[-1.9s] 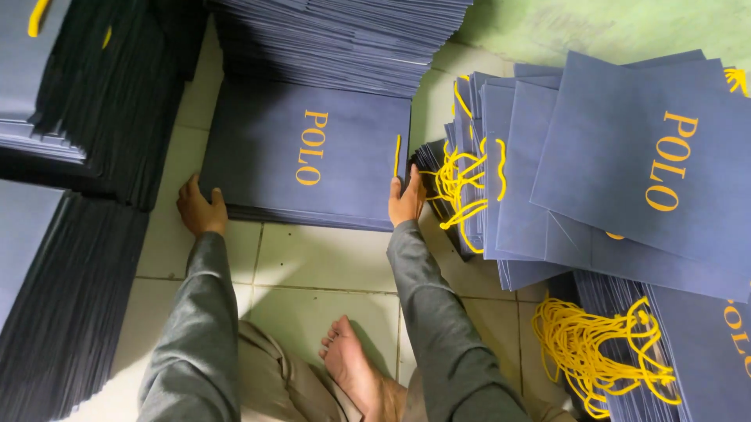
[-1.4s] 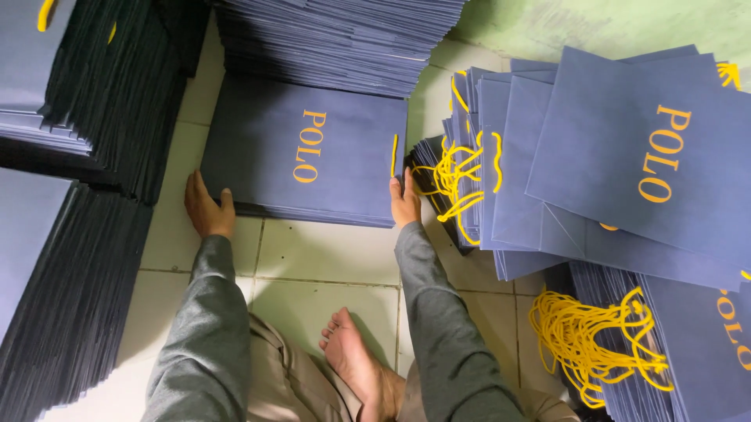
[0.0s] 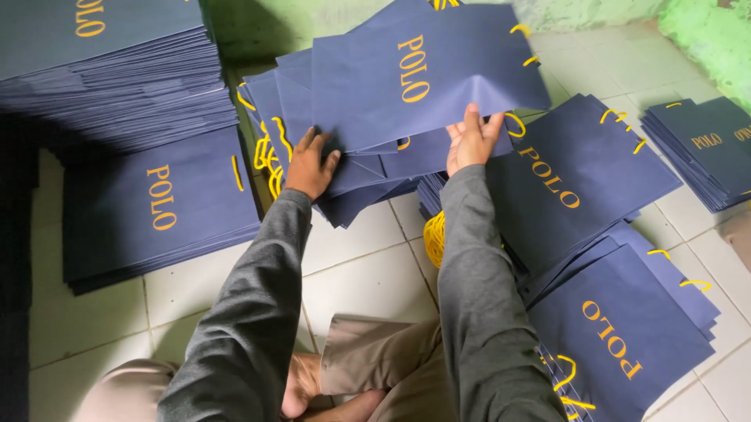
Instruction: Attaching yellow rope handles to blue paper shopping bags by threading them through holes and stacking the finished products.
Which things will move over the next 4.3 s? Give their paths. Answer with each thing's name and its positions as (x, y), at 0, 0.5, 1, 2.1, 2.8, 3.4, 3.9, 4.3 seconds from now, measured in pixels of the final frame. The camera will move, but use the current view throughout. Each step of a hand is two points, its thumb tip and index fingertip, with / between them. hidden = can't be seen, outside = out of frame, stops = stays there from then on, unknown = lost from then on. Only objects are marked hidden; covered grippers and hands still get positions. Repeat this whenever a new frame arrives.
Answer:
blue POLO paper bag with yellow handles: (425, 73) (332, 184) (309, 312) (296, 335) (293, 341) (289, 349) (289, 346) (288, 354)
left hand: (338, 156)/(329, 137) (133, 197)/outside (225, 289)/(162, 285) (240, 329)/(242, 317) (235, 344)/(207, 313) (221, 386)/(219, 384) (240, 388)/(249, 347) (229, 395)/(237, 351)
right hand: (473, 103)/(501, 93) (420, 281)/(424, 262) (393, 341)/(390, 323) (296, 337)/(297, 338) (294, 370)/(294, 370) (289, 379)/(292, 381) (285, 378)/(276, 380) (347, 352)/(318, 354)

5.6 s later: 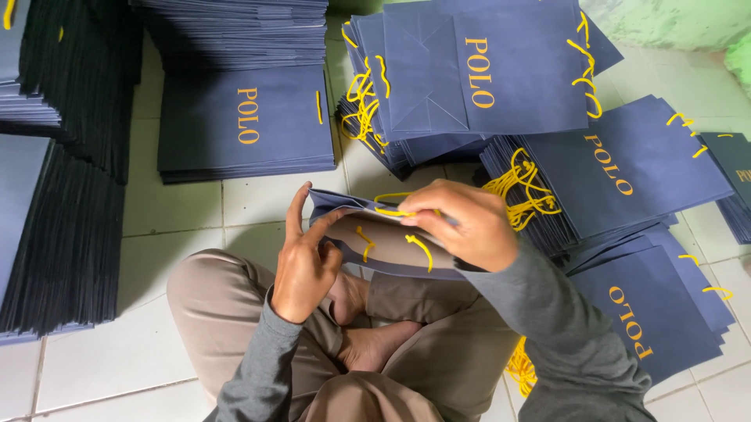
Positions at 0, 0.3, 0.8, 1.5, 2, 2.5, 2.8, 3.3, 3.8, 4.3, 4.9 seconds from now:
blue POLO paper bag with yellow handles: (387, 238) (403, 227) (421, 226) (388, 208) (335, 88) (166, 5) (224, 76) (258, 109) stops
blue POLO paper bag with yellow handles: (485, 70) (485, 70) (485, 70) (485, 70) (485, 70) (485, 70) (485, 70) (485, 70) (473, 69) (531, 49) (387, 147)
left hand: (327, 249)/(347, 211) (324, 244)/(347, 203) (319, 239)/(343, 197) (329, 204)/(348, 177) (221, 190)/(169, 175) (130, 145)/(108, 132) (181, 166)/(164, 157) (202, 135)/(172, 111) (408, 142)/(407, 110) (459, 117)/(470, 72) (310, 191)/(303, 178)
right hand: (410, 215)/(404, 214) (442, 225)/(432, 222) (462, 188)/(461, 185) (430, 243)/(425, 223) (490, 100)/(502, 87) (314, 98)/(333, 73) (315, 126)/(323, 110) (310, 139)/(319, 112) (520, 133)/(534, 140) (541, 93)/(550, 96) (479, 188)/(497, 155)

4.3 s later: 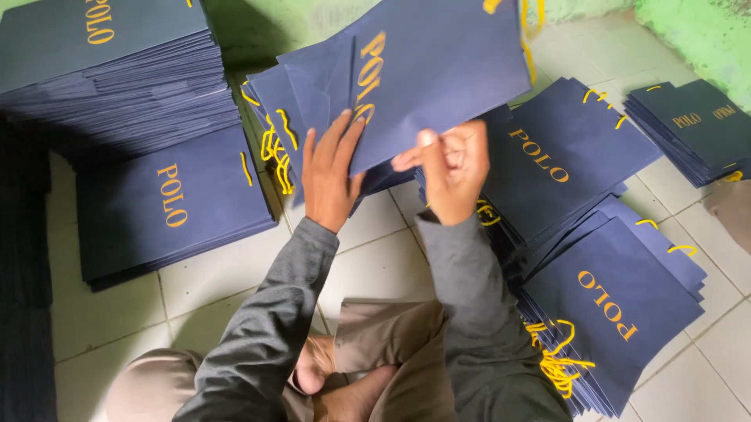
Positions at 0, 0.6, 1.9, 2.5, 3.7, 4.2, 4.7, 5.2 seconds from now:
blue POLO paper bag with yellow handles: (417, 82) (298, 216) (311, 316) (325, 299) (330, 299) (333, 337) (307, 358) (323, 344)
left hand: (369, 162)/(362, 119) (227, 284)/(213, 274) (261, 307)/(264, 301) (274, 319)/(270, 276) (289, 323)/(275, 278) (302, 361)/(288, 309) (293, 379)/(283, 326) (287, 383)/(285, 329)
right hand: (427, 134)/(438, 134) (405, 232)/(414, 194) (341, 295)/(313, 298) (315, 319)/(293, 311) (393, 259)/(375, 254) (369, 297)/(355, 290) (325, 350)/(320, 351) (388, 300)/(376, 294)

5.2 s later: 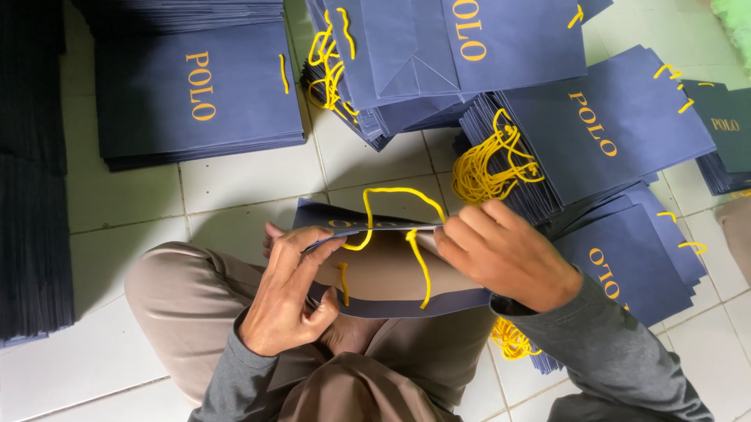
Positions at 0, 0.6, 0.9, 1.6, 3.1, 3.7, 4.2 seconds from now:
blue POLO paper bag with yellow handles: (391, 261) (394, 276) (394, 266) (313, 144) (193, 80) stops
blue POLO paper bag with yellow handles: (473, 28) (473, 28) (473, 28) (473, 28) (473, 28) (451, 26) (480, 20)
left hand: (327, 295)/(339, 242) (320, 285)/(328, 225) (328, 276)/(339, 220) (119, 196)/(65, 144) (174, 100)/(142, 65) (403, 108)/(406, 71) (331, 28)/outside
right hand: (452, 235)/(443, 227) (484, 302)/(475, 296) (441, 254)/(429, 256) (452, 179)/(455, 178) (310, 131)/(310, 108) (544, 81)/(546, 89) (629, 111)/(700, 110)

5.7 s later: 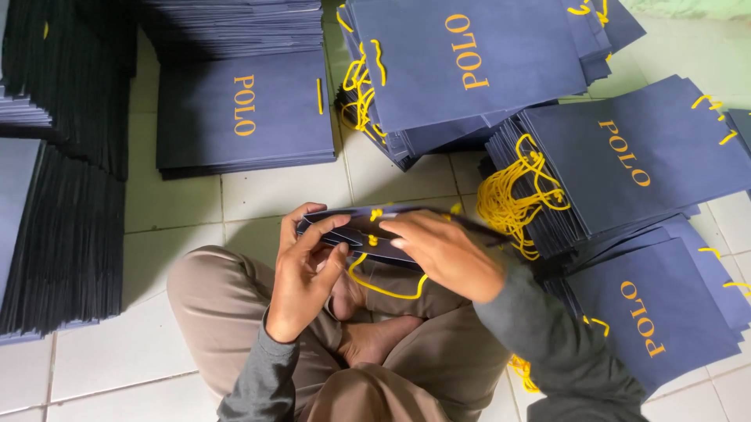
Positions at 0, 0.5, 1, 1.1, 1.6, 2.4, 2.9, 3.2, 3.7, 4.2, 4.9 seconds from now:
blue POLO paper bag with yellow handles: (393, 238) (384, 237) (389, 232) (390, 241) (390, 243) (388, 239) (392, 236) (395, 241) (382, 242) (380, 265) (365, 211)
left hand: (344, 247)/(345, 215) (336, 250)/(327, 205) (335, 251)/(324, 202) (335, 257)/(327, 204) (348, 260)/(340, 207) (337, 255)/(331, 199) (329, 248)/(319, 192) (335, 241)/(324, 188) (331, 245)/(322, 190) (338, 264)/(339, 208) (339, 184)/(328, 156)
right hand: (401, 238)/(380, 222) (415, 218)/(409, 203) (433, 252)/(429, 254) (442, 229)/(431, 221) (388, 217)/(368, 212) (442, 209)/(434, 215) (453, 212)/(456, 216) (515, 223)/(526, 216) (417, 254)/(419, 236) (370, 239)/(369, 237) (402, 214)/(396, 208)

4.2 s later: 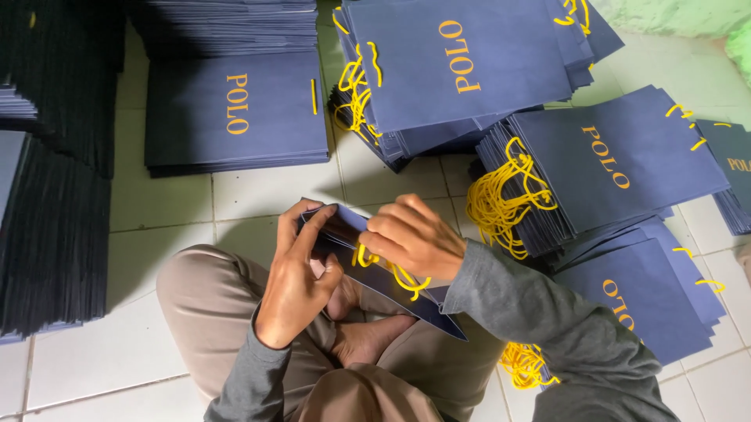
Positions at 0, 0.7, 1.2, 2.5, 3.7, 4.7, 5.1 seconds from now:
blue POLO paper bag with yellow handles: (378, 264) (361, 210) (285, 137) (223, 97) (225, 97) (216, 84) (216, 84)
blue POLO paper bag with yellow handles: (460, 56) (460, 56) (460, 56) (460, 56) (460, 56) outside (479, 19)
left hand: (332, 264)/(334, 207) (334, 183)/(323, 155) (19, 160)/(84, 136) (148, 139)/(134, 131) (162, 137)/(139, 127) (357, 95)/(356, 93) outside
right hand: (365, 238)/(364, 236) (396, 213)/(390, 207) (384, 102)/(399, 109) (299, 122)/(318, 105) (304, 89)/(319, 77) (394, 131)/(389, 91) (524, 123)/(540, 95)

